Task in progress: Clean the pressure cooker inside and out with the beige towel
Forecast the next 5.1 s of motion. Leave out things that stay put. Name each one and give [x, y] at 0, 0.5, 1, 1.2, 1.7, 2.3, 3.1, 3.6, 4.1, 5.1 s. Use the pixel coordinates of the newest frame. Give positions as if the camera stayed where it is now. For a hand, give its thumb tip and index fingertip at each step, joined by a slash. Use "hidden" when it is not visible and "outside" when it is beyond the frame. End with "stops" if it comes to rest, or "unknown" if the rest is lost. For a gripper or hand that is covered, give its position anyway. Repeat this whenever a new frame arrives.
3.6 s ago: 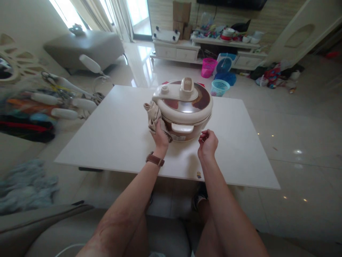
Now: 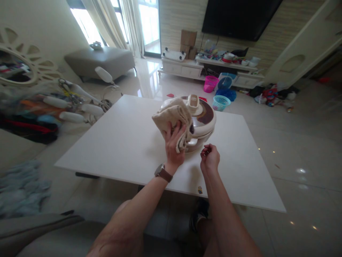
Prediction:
beige patterned towel: [173, 120] [160, 124] [169, 146] [159, 142] [154, 130] [241, 140] [206, 120] [204, 126] [206, 130] [194, 128]
left hand: [186, 140]/[185, 127] [166, 131]/[164, 125] [170, 146]/[171, 142] [154, 140]/[157, 134] [140, 132]/[149, 126] [175, 141]/[175, 146] [181, 136]/[179, 147] [180, 135]/[183, 149] stops
right hand: [209, 145]/[207, 147] [208, 145]/[206, 147] [207, 145]/[205, 146] [207, 145]/[205, 146] [185, 150]/[175, 151] [241, 145]/[238, 137] [204, 134]/[211, 120] [200, 139]/[205, 127] [195, 145]/[206, 134] [188, 143]/[189, 128]

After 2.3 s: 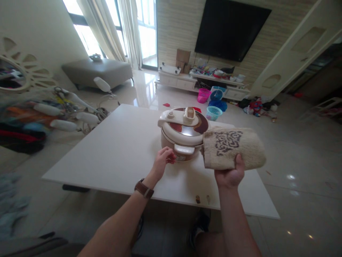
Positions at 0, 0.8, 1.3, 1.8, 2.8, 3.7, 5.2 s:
beige patterned towel: [233, 148] [202, 130] [200, 135] [202, 139] [191, 137] [203, 151] [208, 147]
left hand: [173, 150]/[173, 155] [179, 145]/[176, 155] [178, 144]/[181, 158] [178, 144]/[182, 158] [178, 145]/[181, 157] [178, 144]/[183, 158] [181, 143]/[181, 157]
right hand: [234, 153]/[230, 145] [200, 143]/[206, 130] [196, 148]/[201, 136] [192, 153]/[202, 142] [186, 151]/[186, 138] [194, 154]/[192, 153] [203, 147]/[201, 147]

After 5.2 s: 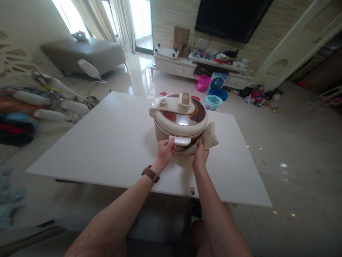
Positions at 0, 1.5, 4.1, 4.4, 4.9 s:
beige patterned towel: [206, 139] [201, 143] [209, 137] [209, 127] [206, 130]
right hand: [200, 139]/[198, 139] [195, 144]/[194, 142] [201, 141]/[201, 139] [199, 136]/[202, 133] [194, 141]/[197, 137]

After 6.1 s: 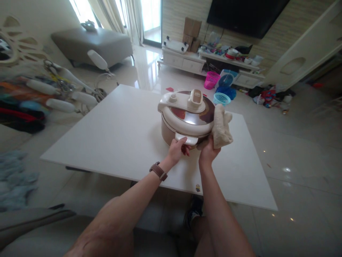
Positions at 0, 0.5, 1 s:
beige patterned towel: [222, 127] [209, 143] [206, 146]
left hand: [188, 137]/[189, 148] [185, 133]/[181, 145] [187, 133]/[181, 146]
right hand: [211, 135]/[213, 133] [198, 146]/[200, 143] [199, 147]/[199, 144]

